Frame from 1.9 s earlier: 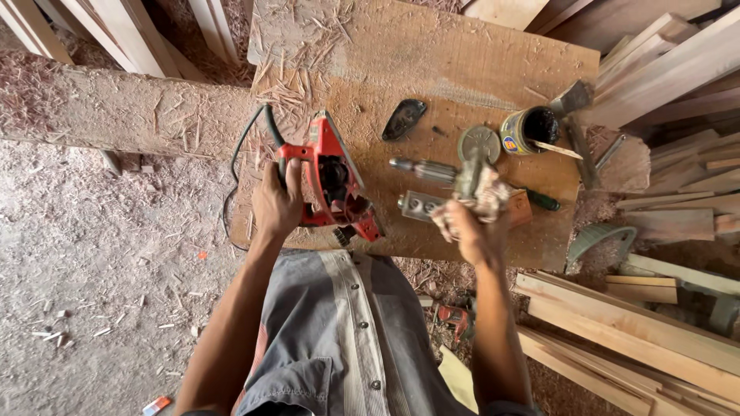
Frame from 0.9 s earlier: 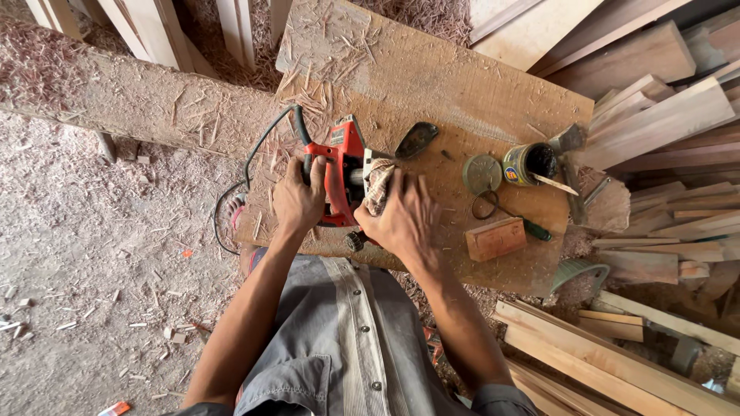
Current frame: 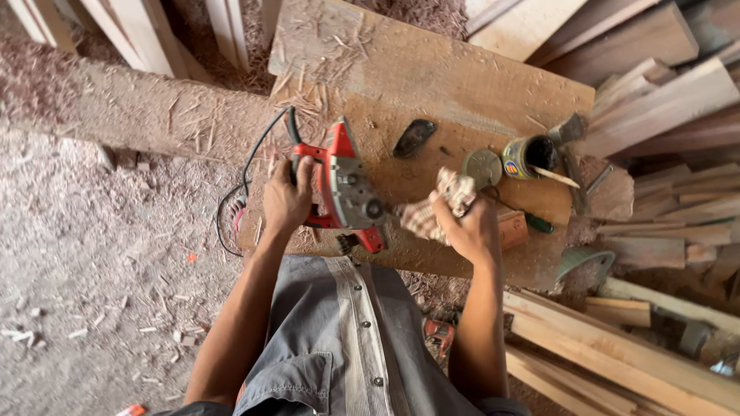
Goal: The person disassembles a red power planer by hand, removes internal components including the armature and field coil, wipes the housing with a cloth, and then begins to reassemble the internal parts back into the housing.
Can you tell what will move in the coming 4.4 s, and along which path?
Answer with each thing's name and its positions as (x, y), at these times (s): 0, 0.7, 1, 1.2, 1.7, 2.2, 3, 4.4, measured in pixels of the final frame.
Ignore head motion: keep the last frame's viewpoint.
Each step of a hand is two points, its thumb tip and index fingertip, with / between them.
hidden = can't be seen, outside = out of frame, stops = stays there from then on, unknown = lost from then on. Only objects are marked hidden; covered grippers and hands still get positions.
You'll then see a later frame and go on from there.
red power planer housing: (338, 187) (341, 192) (338, 189) (342, 189) (332, 183) (337, 181) (331, 184) (350, 173)
metal side plate with armature and cutter drum: (354, 194) (330, 211) (329, 211) (331, 212) (303, 209) (301, 207) (301, 212) (351, 195)
striped cloth rag: (439, 206) (395, 208) stops
left hand: (308, 161)/(301, 174) (297, 164)/(287, 157) (315, 167)/(278, 150) (316, 167)/(287, 151) (282, 159)/(284, 156) (281, 161)/(287, 148) (289, 159)/(290, 152) (317, 153)/(298, 134)
right hand: (435, 199)/(437, 205) (349, 248)/(359, 217) (347, 250)/(357, 224) (356, 242)/(352, 226) (334, 248)/(349, 217) (326, 247)/(360, 210) (350, 209)/(339, 211) (373, 132)/(340, 149)

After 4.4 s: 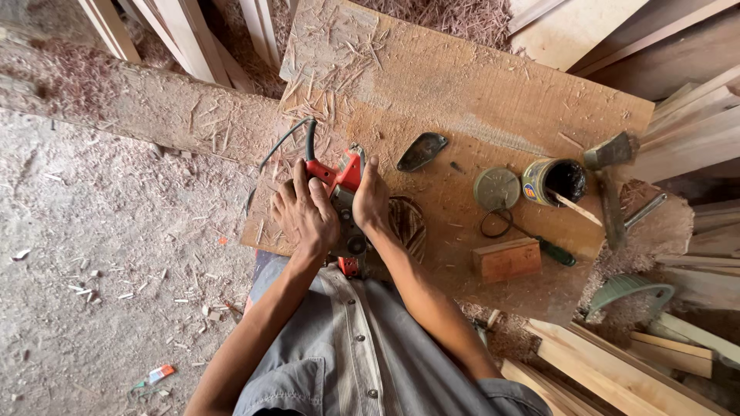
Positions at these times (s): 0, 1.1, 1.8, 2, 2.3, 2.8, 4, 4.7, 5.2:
red power planer housing: (343, 208) (347, 207) (336, 207) (318, 195) (304, 189) (287, 192) (288, 186) (307, 190) (309, 197)
metal side plate with armature and cutter drum: (349, 224) (355, 216) (340, 214) (318, 201) (298, 197) (262, 197) (261, 198) (295, 205) (315, 211)
striped cloth rag: (405, 228) (405, 228) (405, 228) (405, 228) (409, 232) (431, 233) stops
left hand: (314, 182)/(297, 159) (331, 195)/(292, 171) (323, 186)/(280, 159) (300, 165)/(269, 141) (284, 162)/(263, 135) (232, 159)/(253, 152) (236, 166)/(254, 157) (269, 174)/(259, 156) (299, 214)/(256, 174)
right hand: (377, 160)/(346, 170) (376, 146)/(344, 153) (381, 150)/(354, 150) (373, 203)/(367, 208) (384, 239)/(392, 230) (319, 266)/(312, 255) (325, 214)/(306, 209) (343, 223)/(327, 219) (357, 231)/(353, 208)

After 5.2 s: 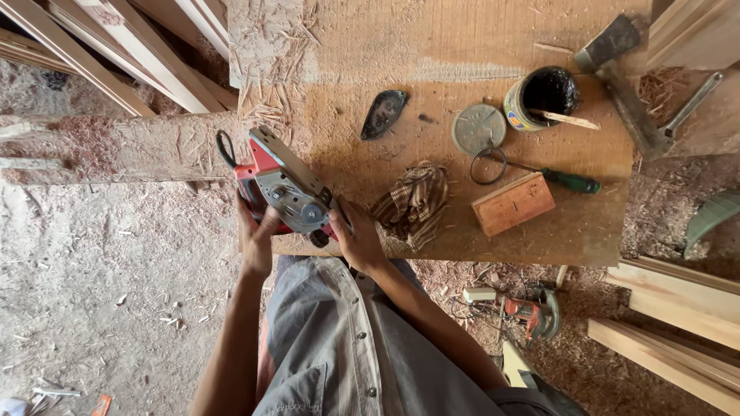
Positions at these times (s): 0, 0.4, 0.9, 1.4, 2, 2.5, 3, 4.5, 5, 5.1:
red power planer housing: (286, 191) (288, 191) (289, 181) (297, 186) (292, 189) (307, 189) (310, 185) (313, 187) (311, 189) (303, 196)
metal side plate with armature and cutter drum: (295, 202) (297, 198) (295, 184) (309, 189) (308, 198) (320, 198) (321, 199) (319, 194) (315, 185) (307, 192)
left hand: (275, 208)/(238, 181) (303, 217)/(243, 183) (297, 205)/(244, 176) (306, 214)/(238, 175) (311, 216)/(246, 181) (265, 159)/(249, 150) (253, 154)/(254, 144) (265, 160)/(241, 145) (275, 155)/(254, 131) (276, 158)/(260, 136)
right hand: (333, 212)/(336, 192) (333, 210)/(329, 195) (331, 199)/(330, 187) (298, 124)/(299, 136) (291, 131)/(295, 147) (324, 134)/(311, 153) (323, 123)/(319, 138) (328, 120)/(316, 127) (361, 233)/(349, 228) (337, 243)/(331, 226)

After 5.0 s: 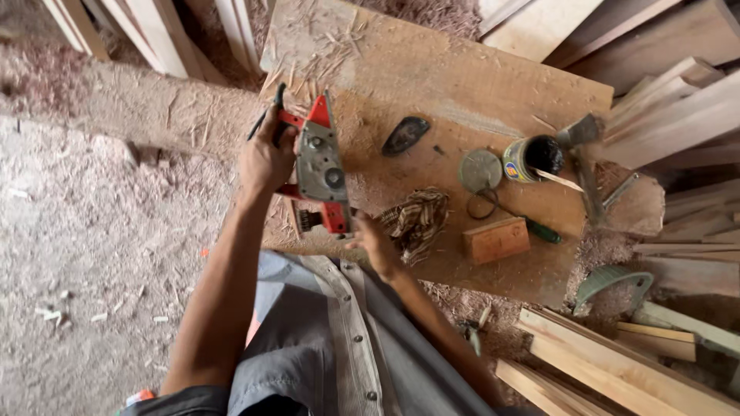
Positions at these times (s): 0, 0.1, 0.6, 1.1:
red power planer housing: (317, 169) (312, 173) (279, 177) (258, 201)
metal side plate with armature and cutter drum: (321, 165) (316, 170) (256, 203) (253, 237)
left hand: (292, 127)/(274, 100) (290, 131)/(276, 106) (251, 146)/(277, 142) (279, 172)/(307, 168)
right hand: (367, 216)/(344, 214) (346, 221)/(331, 207) (312, 266)/(349, 217) (305, 285)/(337, 236)

